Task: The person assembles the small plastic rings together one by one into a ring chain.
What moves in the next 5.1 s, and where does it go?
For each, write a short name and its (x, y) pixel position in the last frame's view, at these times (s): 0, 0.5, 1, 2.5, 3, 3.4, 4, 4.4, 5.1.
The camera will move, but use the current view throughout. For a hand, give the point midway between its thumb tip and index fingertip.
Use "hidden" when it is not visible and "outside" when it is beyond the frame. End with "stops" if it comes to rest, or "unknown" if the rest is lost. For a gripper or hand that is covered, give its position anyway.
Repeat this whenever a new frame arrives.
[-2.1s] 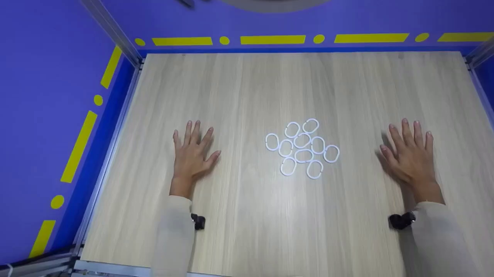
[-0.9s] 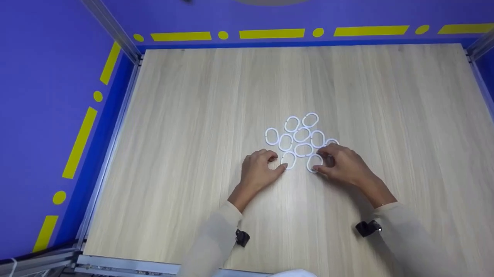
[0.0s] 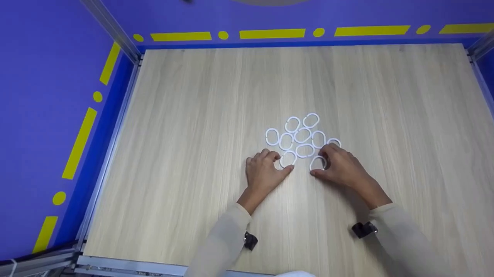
white plastic ring: (288, 159) (287, 159) (287, 164) (291, 175) (291, 176) (291, 174) (284, 168) (282, 169) (280, 171)
white plastic ring: (318, 165) (320, 167) (321, 169) (302, 162) (300, 163) (295, 170) (300, 166) (298, 168) (296, 170)
right hand: (318, 169) (318, 170) (318, 175) (308, 165) (305, 165) (302, 169) stops

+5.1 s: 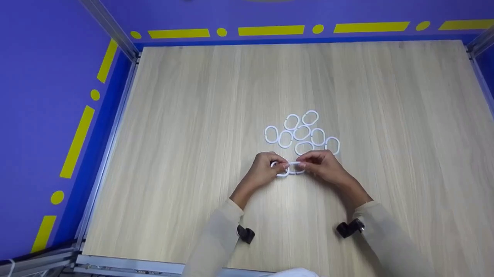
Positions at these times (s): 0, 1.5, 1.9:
white plastic ring: (279, 168) (256, 160) (256, 160)
white plastic ring: (296, 168) (269, 154) (269, 154)
left hand: (290, 168) (264, 156) (265, 156)
right hand: (301, 165) (337, 149) (329, 141)

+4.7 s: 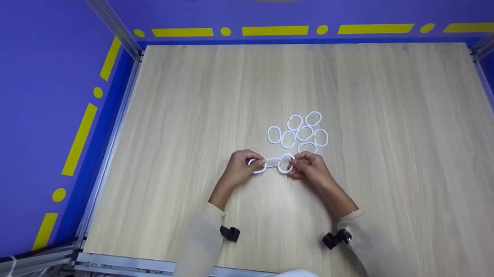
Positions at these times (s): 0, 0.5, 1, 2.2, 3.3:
white plastic ring: (286, 163) (285, 163) (286, 161) (257, 155) (253, 158)
white plastic ring: (307, 148) (307, 148) (307, 148) (307, 149) (289, 160)
left hand: (266, 163) (263, 159) (293, 162) (260, 160) (255, 162)
right hand: (294, 164) (294, 166) (296, 165) (314, 156) (295, 159)

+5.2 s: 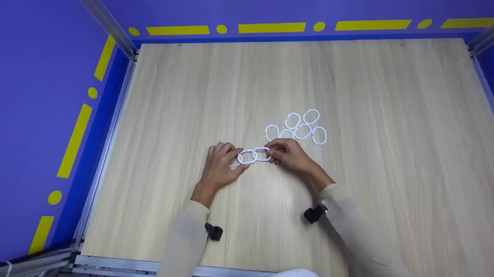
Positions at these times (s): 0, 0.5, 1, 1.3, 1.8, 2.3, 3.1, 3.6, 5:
white plastic ring: (262, 154) (263, 154) (263, 154) (264, 155) (263, 154) (263, 154) (263, 154) (264, 153) (272, 156)
white plastic ring: (319, 135) (319, 135) (319, 135) (319, 135) (319, 135) (320, 137) (283, 152) (273, 156) (281, 153)
left hand: (250, 160) (266, 156) (267, 158) (267, 159) (267, 160) (267, 161) (267, 160) (266, 159) (278, 156)
right hand: (269, 154) (270, 153) (270, 152) (277, 151) (327, 136) (322, 141) (288, 156) (278, 159) (287, 151)

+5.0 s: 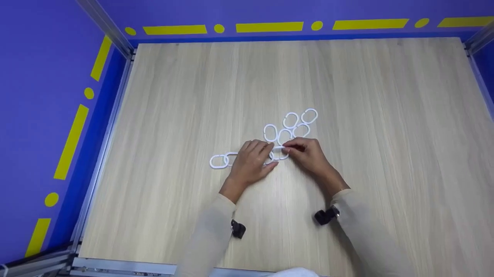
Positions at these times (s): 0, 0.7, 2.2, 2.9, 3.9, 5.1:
white plastic ring: (301, 130) (301, 130) (299, 144) (288, 156) (288, 156) (293, 145)
right hand: (286, 151) (292, 146) (303, 144) (292, 154) (292, 153) (301, 148)

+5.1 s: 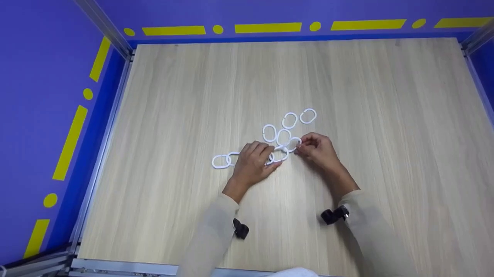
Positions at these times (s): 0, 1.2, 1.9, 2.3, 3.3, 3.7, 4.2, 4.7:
white plastic ring: (279, 154) (283, 164) stops
white plastic ring: (293, 145) (292, 158) stops
white plastic ring: (283, 138) (283, 138) (290, 132) (303, 138) (292, 146) (294, 150) (301, 149) (303, 149)
left hand: (279, 159) (290, 163) (292, 165) (292, 165) (292, 164) stops
right hand: (301, 147) (301, 158) (297, 140) (308, 147) (296, 147) (296, 149) (305, 146) (307, 146)

